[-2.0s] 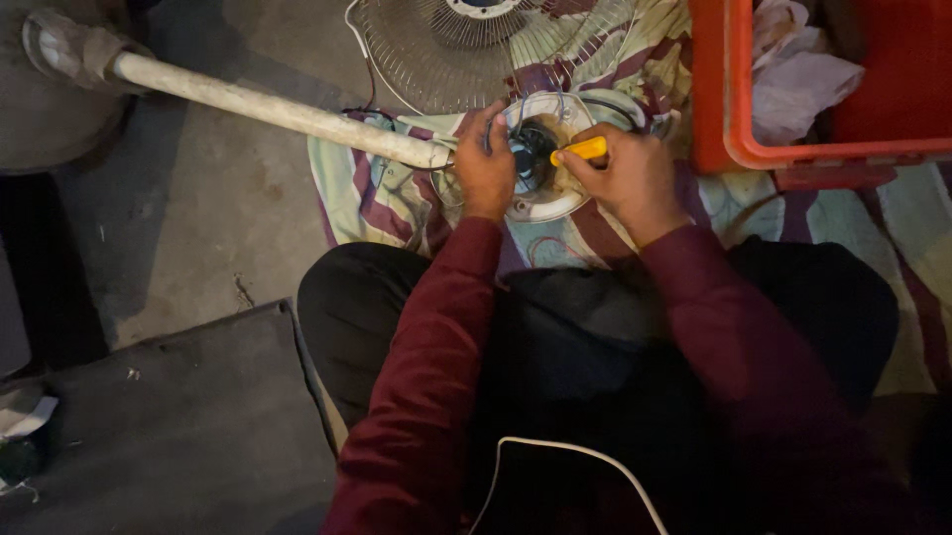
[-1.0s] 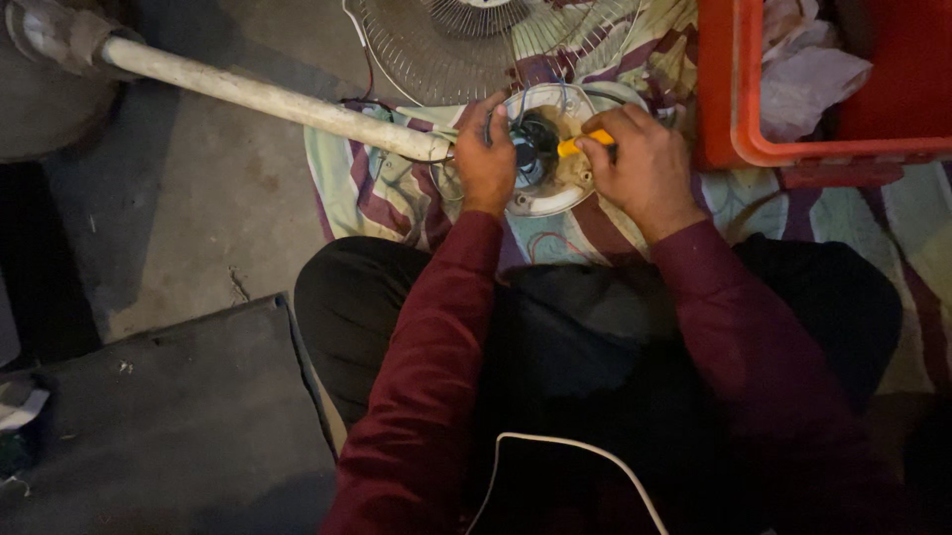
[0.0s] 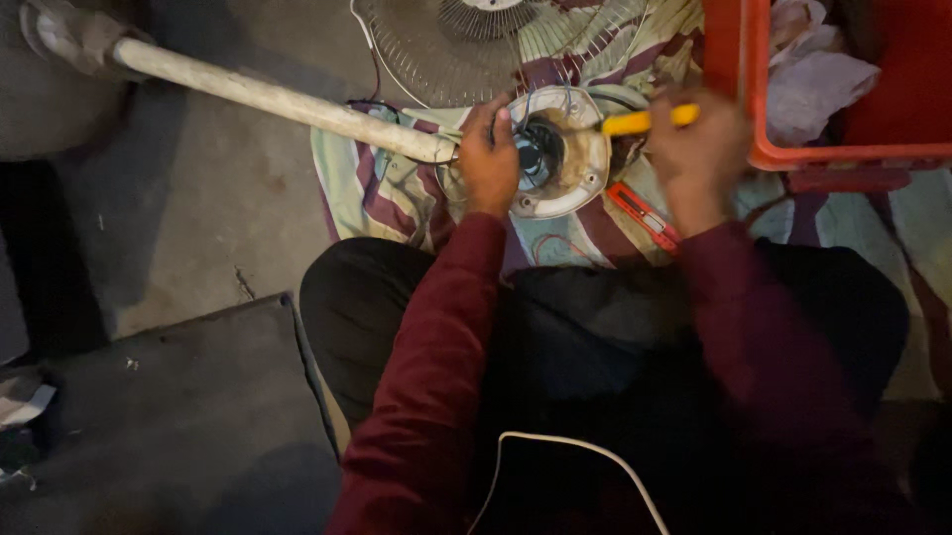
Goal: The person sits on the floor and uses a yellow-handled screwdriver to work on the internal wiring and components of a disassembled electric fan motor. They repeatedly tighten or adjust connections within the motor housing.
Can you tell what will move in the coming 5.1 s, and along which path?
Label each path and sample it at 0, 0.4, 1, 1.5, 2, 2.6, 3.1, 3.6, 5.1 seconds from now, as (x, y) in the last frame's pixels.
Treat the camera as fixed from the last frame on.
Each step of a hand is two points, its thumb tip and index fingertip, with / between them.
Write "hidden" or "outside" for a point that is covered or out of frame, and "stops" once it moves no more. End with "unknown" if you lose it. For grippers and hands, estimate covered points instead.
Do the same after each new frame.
yellow-handled screwdriver: (641, 120) (669, 110) (681, 111) (672, 157) (662, 205) (662, 205) (662, 205) hidden hidden
white round fan motor housing: (552, 152) (546, 144) (553, 150) (558, 159) (553, 158) (556, 161) (554, 158) (545, 163) (544, 179)
thin fan motor wires: (550, 92) (550, 92) (550, 92) (550, 92) (601, 110) (574, 99) (551, 115) (536, 135) (541, 148)
left hand: (502, 112)/(504, 99) (493, 102)/(496, 91) (505, 106)/(506, 94) (527, 112)/(534, 100) (505, 141)/(522, 94) (562, 133)/(551, 120) (541, 125)/(542, 115) (523, 115)/(517, 110) (526, 98)/(524, 84)
right hand: (660, 96)/(673, 97) (714, 77)/(721, 83) (705, 96)/(717, 76) (589, 111)/(587, 98) (676, 85)/(667, 68) (613, 96)/(606, 90) (553, 167)/(562, 160) (560, 141)/(565, 137) (563, 144)/(567, 127)

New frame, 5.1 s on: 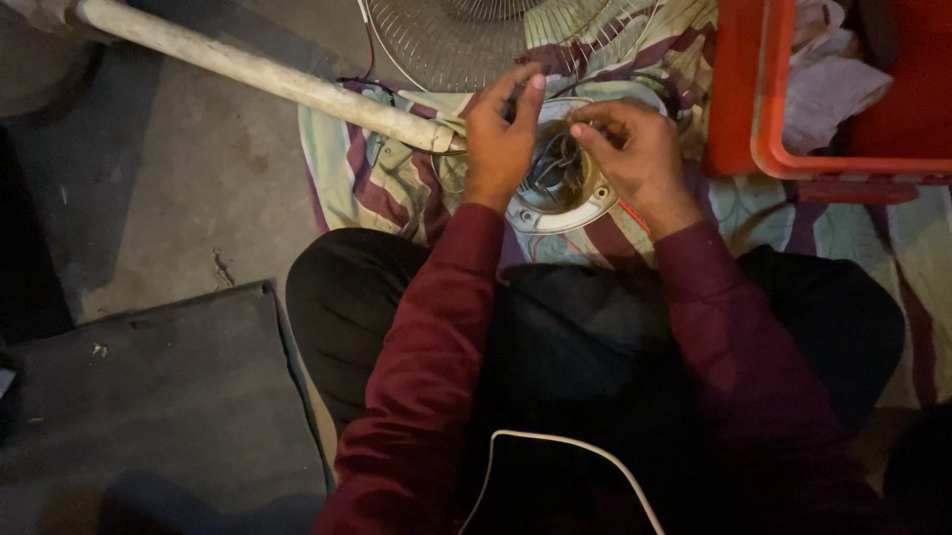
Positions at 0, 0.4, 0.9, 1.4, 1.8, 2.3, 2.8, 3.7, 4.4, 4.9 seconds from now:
white round fan motor housing: (556, 166) (556, 166) (556, 166) (556, 166) (556, 166) (556, 166) (537, 167) (547, 170) stops
thin fan motor wires: (556, 135) (569, 122) (577, 120) (577, 120) (580, 118) (580, 123) (590, 128) (584, 120) (587, 119) (581, 114)
left hand: (539, 81)/(536, 66) (560, 114)/(552, 85) (574, 132)/(577, 107) (568, 130)/(573, 113) (570, 129)/(576, 116) (583, 142)/(575, 118) (575, 131)/(581, 121) (581, 134)/(577, 115) (575, 124)/(573, 108) (576, 125)/(567, 111)
right hand: (574, 132)/(579, 114) (573, 129)/(587, 103) (585, 127)/(585, 96) (582, 129)/(588, 93) (589, 123)/(587, 92) (592, 121)/(599, 116) (603, 122)/(602, 132) (592, 121)/(598, 114) (603, 120)/(594, 122) (593, 116)/(597, 109)

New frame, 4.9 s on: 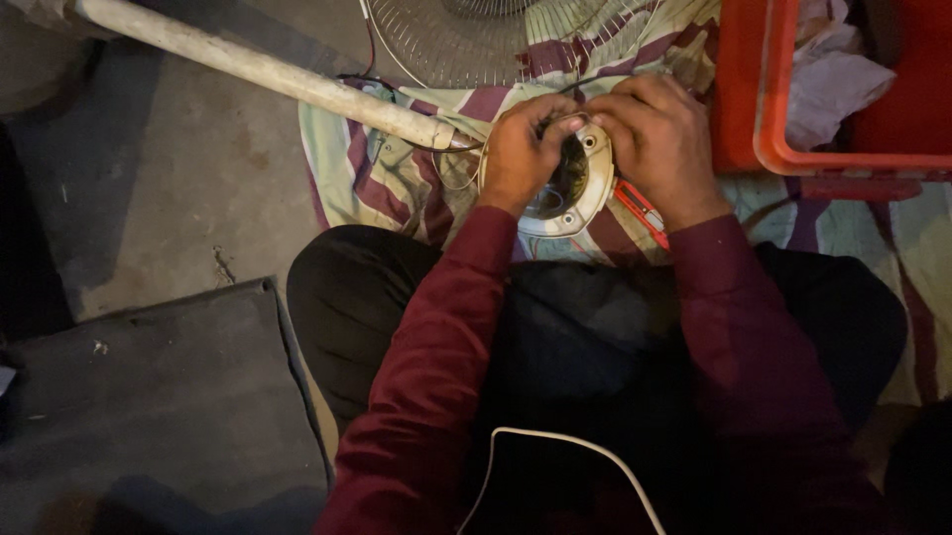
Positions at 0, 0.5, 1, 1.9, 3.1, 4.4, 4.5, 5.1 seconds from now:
thin fan motor wires: (583, 111) (598, 123) (587, 112) (585, 113) (588, 111) (583, 112) (581, 112) (596, 128)
left hand: (578, 123)/(569, 109) (583, 127)/(585, 114) (579, 120)/(572, 101) (576, 125)/(570, 110) (576, 119)/(570, 104) (575, 122)/(570, 109) (573, 122)/(570, 108) (575, 133)/(586, 118)
right hand: (596, 114)/(599, 106) (614, 118)/(613, 130) (600, 114)/(605, 102) (604, 115)/(603, 103) (606, 115)/(607, 103) (604, 114)/(596, 105) (601, 121)/(595, 107) (616, 117)/(610, 129)

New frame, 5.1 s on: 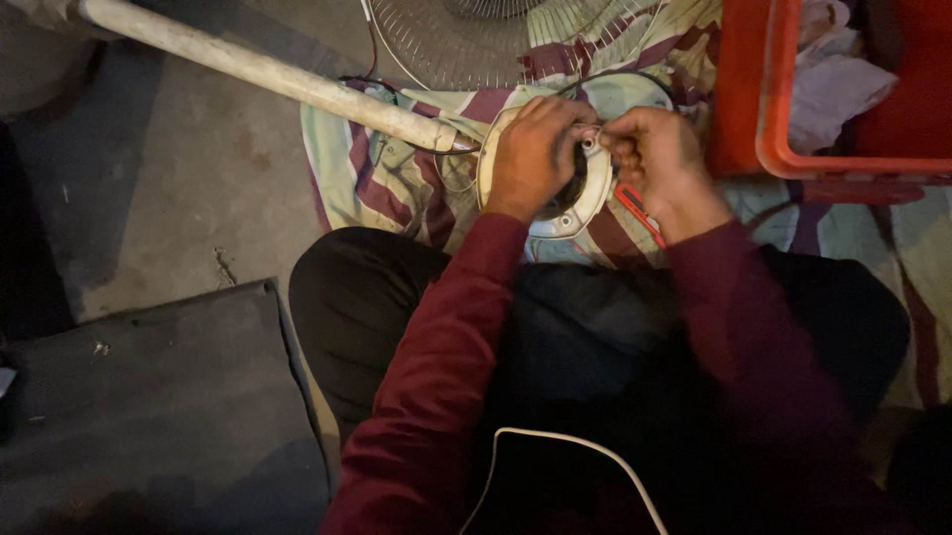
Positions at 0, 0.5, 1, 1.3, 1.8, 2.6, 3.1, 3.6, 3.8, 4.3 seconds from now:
thin fan motor wires: (597, 129) (584, 115) (600, 126) (589, 114) (585, 118) (590, 117) (581, 121) (577, 120) (578, 119) (587, 119)
left hand: (575, 134)/(587, 119) (576, 122)/(572, 108) (584, 129)/(586, 117) (576, 120)/(571, 107) stops
right hand: (616, 118)/(610, 130) (596, 120)/(602, 104) (613, 118)/(614, 129) (604, 119)/(604, 105) (591, 125)/(600, 120) (611, 115)/(606, 101) (593, 130)/(599, 121) (583, 125)/(590, 111) (587, 123)/(588, 109) (594, 122)/(605, 113)

